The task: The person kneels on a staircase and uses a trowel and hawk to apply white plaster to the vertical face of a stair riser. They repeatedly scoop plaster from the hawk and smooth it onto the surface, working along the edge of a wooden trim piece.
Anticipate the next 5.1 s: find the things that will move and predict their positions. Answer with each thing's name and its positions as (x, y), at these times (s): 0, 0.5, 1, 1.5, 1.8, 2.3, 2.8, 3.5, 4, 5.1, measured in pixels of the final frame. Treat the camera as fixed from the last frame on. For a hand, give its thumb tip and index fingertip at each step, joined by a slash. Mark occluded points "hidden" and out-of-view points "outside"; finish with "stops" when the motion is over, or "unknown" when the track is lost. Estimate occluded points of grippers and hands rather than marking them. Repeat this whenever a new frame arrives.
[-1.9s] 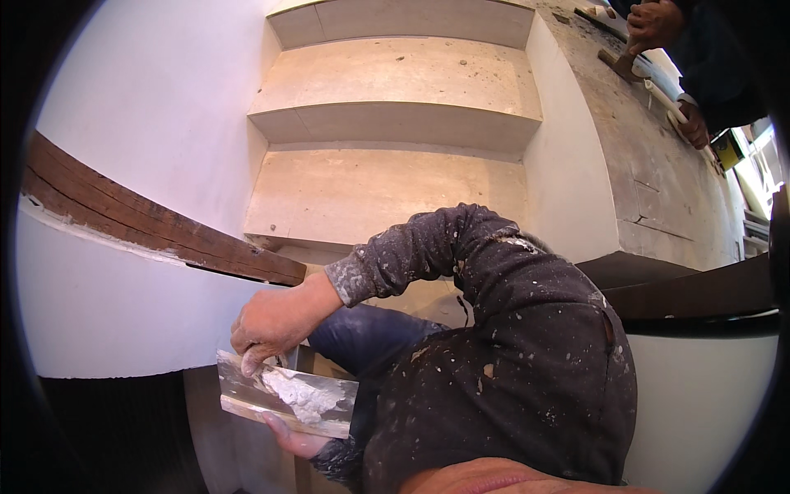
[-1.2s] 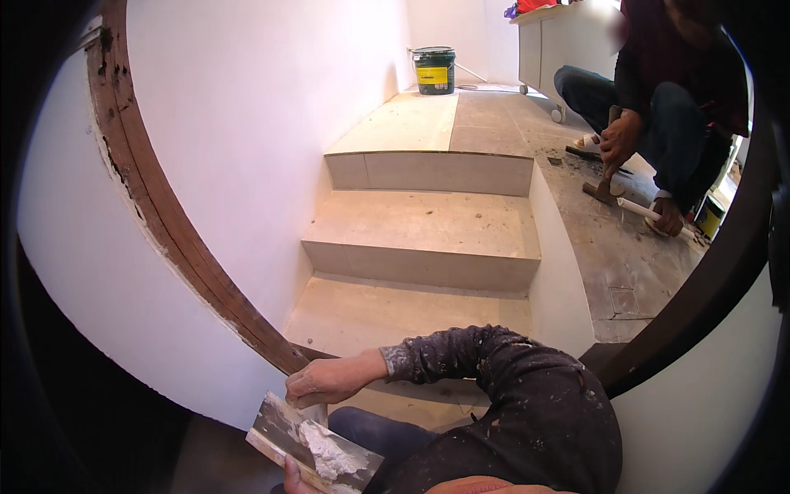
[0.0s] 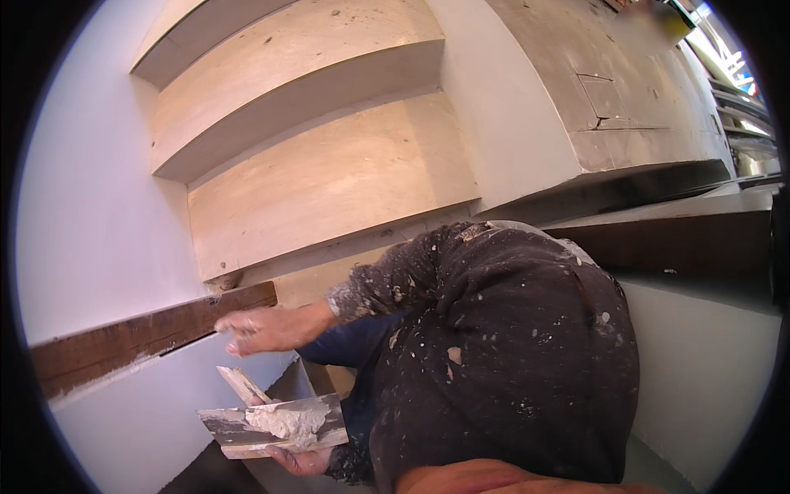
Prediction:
wide rectangular plastering blade (hawk): (275, 426) (273, 416) (258, 402) (257, 466) (281, 438) (280, 434) (287, 445) (291, 461) (292, 457) (312, 451)
triangular plaster scraper: (272, 385) (227, 330) (271, 372) (263, 338) (278, 318) (279, 322) (282, 321) (285, 327) (279, 330) (49, 315)
left hand: (264, 450)/(248, 422) (257, 437)/(250, 390) (244, 420)/(238, 390) (236, 416)/(231, 392) (231, 384)/(229, 362) (235, 383)/(230, 363) (242, 393)/(234, 374) (251, 405)/(238, 388) (274, 467)/(257, 451) (311, 470)/(300, 452)
right hand: (233, 360)/(234, 352) (242, 343)/(255, 351) (286, 358)/(244, 376) (296, 339)/(281, 337) (294, 330)/(293, 332) (296, 329)/(304, 335) (299, 328)/(311, 332) (301, 334)/(313, 339) (293, 335)/(301, 332) (46, 308)/(48, 304)

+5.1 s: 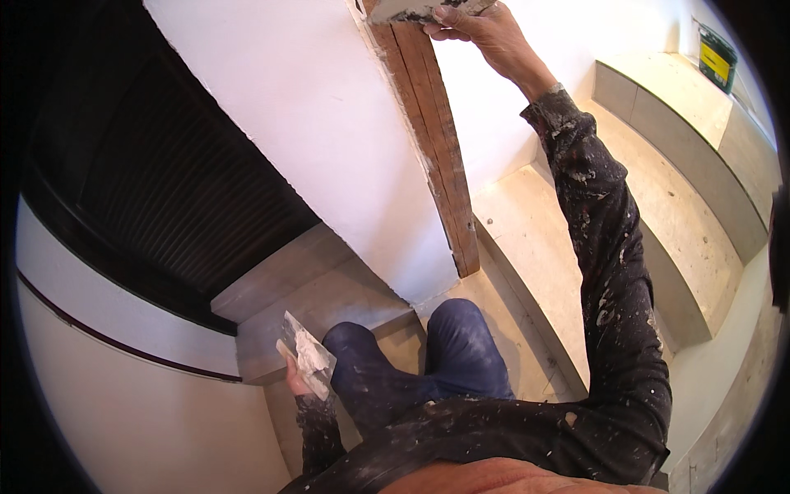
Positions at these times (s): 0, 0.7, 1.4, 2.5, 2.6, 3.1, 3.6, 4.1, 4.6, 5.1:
wide rectangular plastering blade (hawk): (307, 354) (310, 357) (314, 355) (340, 360) (339, 358) (340, 357) (341, 358) (337, 359) (338, 358) (330, 362)
triangular plaster scraper: (422, 9) outside outside outside outside (438, 1) (438, 19) (446, 35) (450, 40) hidden
left hand: (284, 356)/(300, 340) (287, 357)/(304, 341) (290, 359)/(310, 342) (313, 359)/(331, 342) (313, 357)/(331, 341) (314, 356)/(334, 341) (315, 358)/(334, 343) (311, 357)/(333, 343) (310, 354)/(330, 341) (306, 359)/(328, 347)
right hand: (440, 6)/(428, 6) outside outside (447, 12)/(438, 11) (448, 11)/(439, 10) (445, 2)/(437, 4) (450, 33)/(444, 34) (453, 59)/(449, 57) (455, 69)/(450, 65) (453, 79)/(452, 76)

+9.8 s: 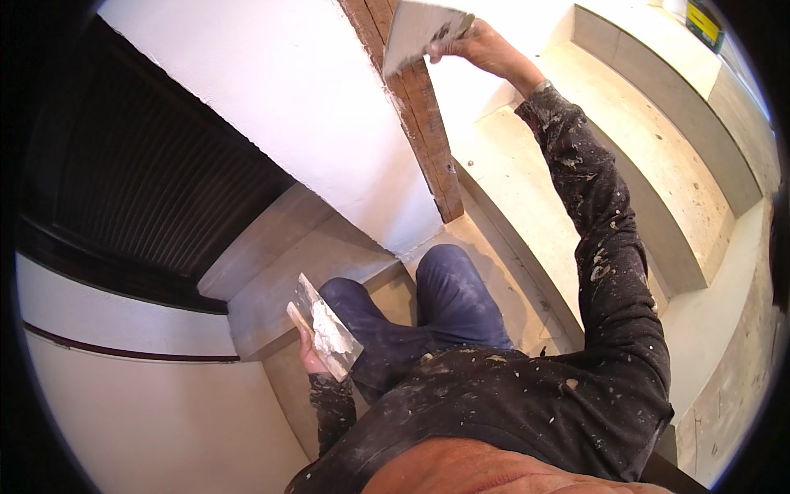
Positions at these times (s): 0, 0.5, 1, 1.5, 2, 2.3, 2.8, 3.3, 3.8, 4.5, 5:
triangular plaster scraper: (421, 32) (423, 52) (427, 40) (431, 70) (437, 69) (434, 82) (434, 82) (433, 87) (438, 79) (429, 69) (435, 56)
right hand: (429, 53)/(427, 50) (431, 65)/(434, 64) (435, 65)/(436, 68) (435, 83)/(441, 83) (441, 80)/(442, 78) (440, 92)/(443, 91) (439, 93)/(443, 95) (437, 97)/(442, 99) (442, 99)/(446, 102) (434, 84)/(433, 79) (436, 83)/(433, 75)

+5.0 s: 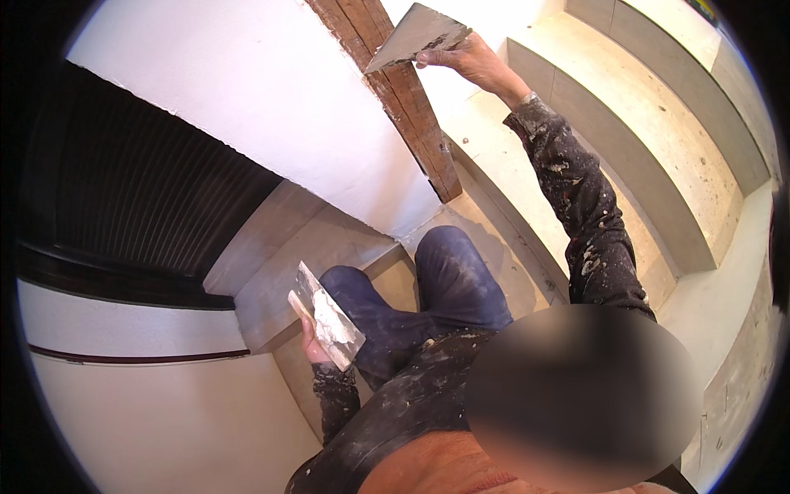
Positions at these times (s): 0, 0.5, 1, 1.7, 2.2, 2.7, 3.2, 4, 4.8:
wide rectangular plastering blade (hawk): (326, 316) (326, 316) (326, 317) (327, 316) (330, 314) (380, 270) (353, 271) (327, 313) (326, 315)
triangular plaster scraper: (417, 36) (410, 52) (417, 39) (431, 47) (434, 39) (442, 236) (460, 162) (413, 47) (418, 83)
left hand: (303, 317)/(319, 298) (302, 317)/(320, 299) (301, 318)/(319, 299) (302, 317)/(319, 297) (305, 315)/(321, 296) (347, 260)/(375, 244) (322, 269)/(344, 249) (302, 312)/(317, 292) (301, 312)/(316, 292)
right hand: (419, 64)/(417, 55) (417, 70)/(417, 58) (420, 64)/(417, 56) (430, 74)/(427, 72) (433, 64)/(433, 66) (442, 221)/(415, 207) (465, 166)/(450, 150) (423, 73)/(424, 59) (423, 88)/(408, 64)

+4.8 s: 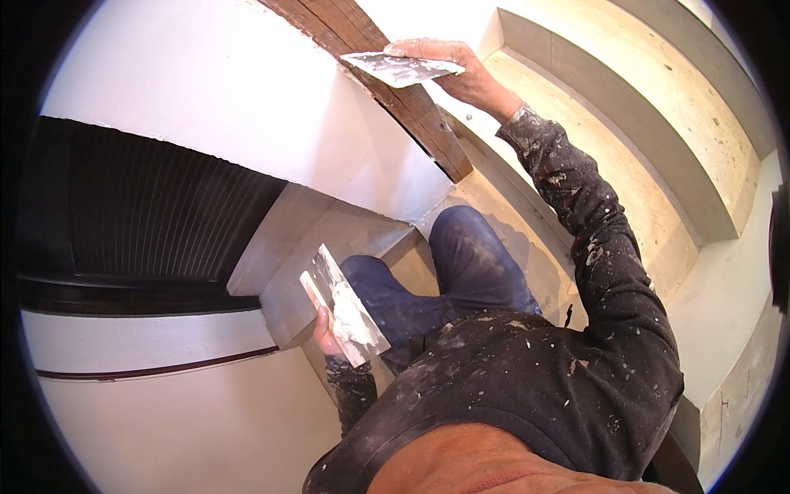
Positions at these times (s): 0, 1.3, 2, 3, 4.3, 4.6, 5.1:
wide rectangular plastering blade (hawk): (343, 308) (349, 304) (346, 306) (349, 304) (329, 276) (332, 286) (329, 291)
triangular plaster scraper: (401, 68) (404, 72) (366, 37) outside (437, 242) (349, 93) (390, 159)
left hand: (318, 307)/(332, 286) (323, 305)/(337, 283) (323, 308)/(337, 286) (322, 307)/(338, 285) (301, 278)/(319, 253) (307, 292)/(320, 269) (303, 294)/(316, 270)
right hand: (408, 72)/(387, 51) (407, 83)/(383, 58) (374, 39)/(343, 19) (340, 8)/outside (442, 230)/(417, 210) (389, 107)/(368, 81) (404, 175)/(400, 152)

